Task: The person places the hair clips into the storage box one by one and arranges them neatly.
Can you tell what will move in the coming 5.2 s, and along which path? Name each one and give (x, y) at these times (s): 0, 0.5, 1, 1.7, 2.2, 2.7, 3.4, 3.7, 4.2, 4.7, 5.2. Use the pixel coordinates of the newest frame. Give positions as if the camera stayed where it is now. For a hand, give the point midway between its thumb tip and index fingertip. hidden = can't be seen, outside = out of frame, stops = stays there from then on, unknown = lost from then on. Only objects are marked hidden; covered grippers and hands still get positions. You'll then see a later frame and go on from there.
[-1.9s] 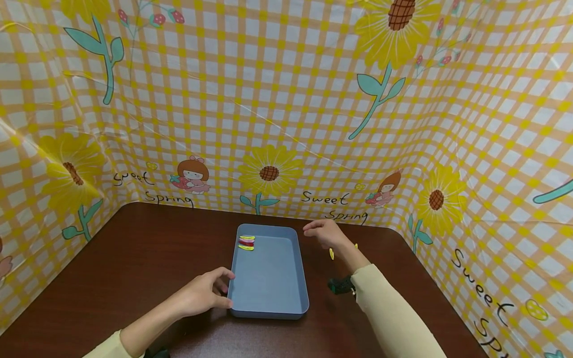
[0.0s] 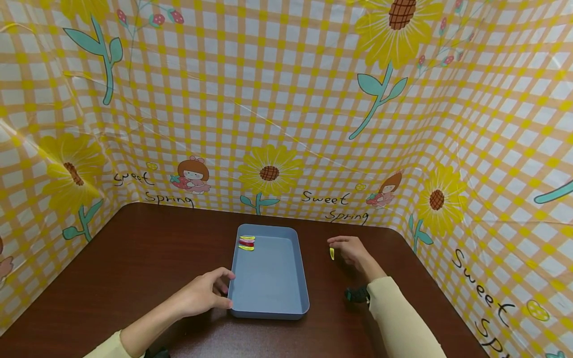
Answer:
right hand: (345, 241) (346, 244) (346, 245) (350, 247) (352, 253) (351, 256) stops

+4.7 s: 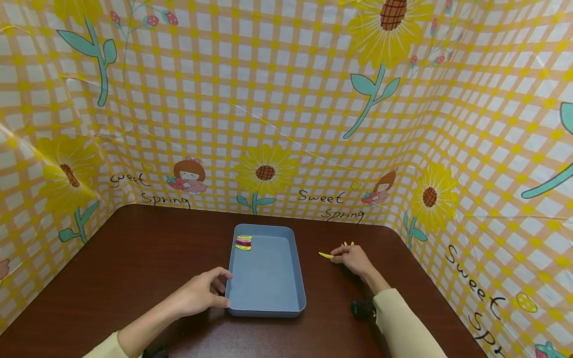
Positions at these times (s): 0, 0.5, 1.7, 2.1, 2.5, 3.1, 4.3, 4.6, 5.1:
yellow hair clip: (326, 256) (326, 256) (318, 244) (310, 238) (300, 234) (285, 231) (256, 238) (251, 243) (245, 247)
right hand: (345, 256) (346, 256) (338, 243) (330, 238) (321, 234) (305, 230) (277, 237) (272, 241) (266, 247)

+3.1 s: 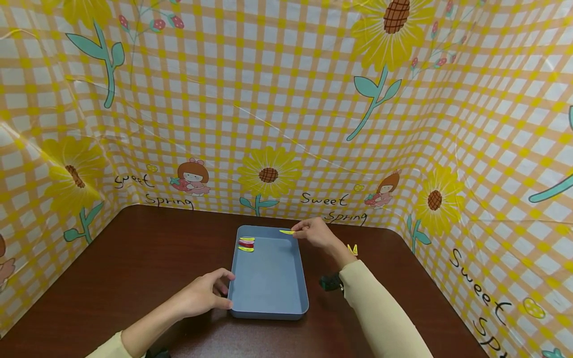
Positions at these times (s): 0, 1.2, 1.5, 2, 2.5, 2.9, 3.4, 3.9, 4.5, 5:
yellow hair clip: (287, 233) (258, 239) (253, 244) (248, 249) (246, 251) stops
right hand: (308, 232) (279, 238) (274, 243) (269, 248) (267, 251) (266, 252) (266, 252) (275, 246) (284, 240) (298, 236)

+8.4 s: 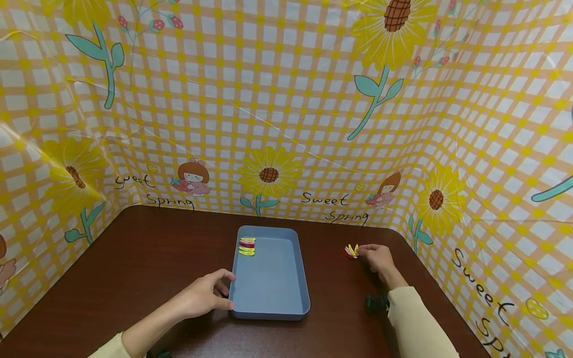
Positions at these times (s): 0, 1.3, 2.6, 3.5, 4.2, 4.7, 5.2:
yellow hair clip: (355, 250) (353, 248) (352, 249) (353, 250) (353, 246) (344, 238) (331, 231)
right hand: (372, 248) (370, 253) (371, 251) (372, 252) (373, 247) (363, 238) (350, 231)

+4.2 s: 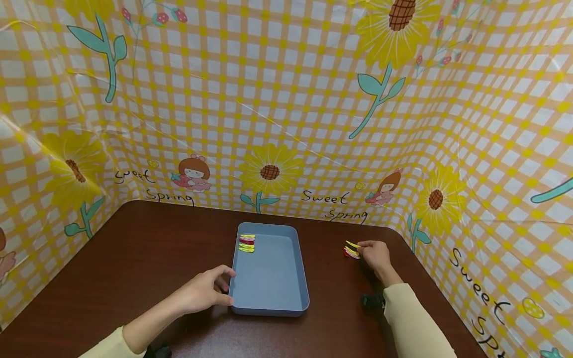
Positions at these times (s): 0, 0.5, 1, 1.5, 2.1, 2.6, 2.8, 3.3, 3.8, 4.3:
yellow hair clip: (353, 245) (344, 236) (331, 229) (318, 226) (308, 223) (295, 221) (290, 222) (280, 221) (270, 225) (266, 231)
right hand: (372, 246) (362, 236) (350, 229) (338, 225) (327, 223) (314, 221) (310, 221) (300, 221) (291, 224) (287, 231)

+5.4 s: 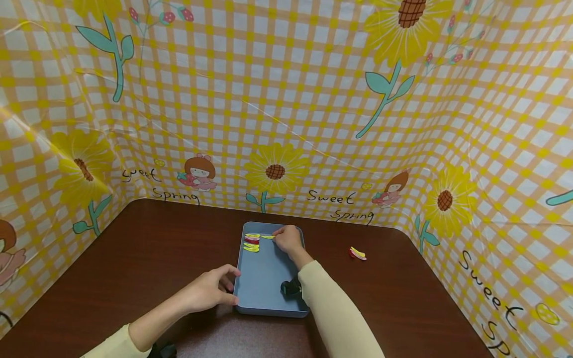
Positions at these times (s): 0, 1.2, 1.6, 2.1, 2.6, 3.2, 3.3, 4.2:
right hand: (290, 237) (291, 234) (296, 229) (309, 228) (325, 228) (343, 231) (345, 231) (361, 238)

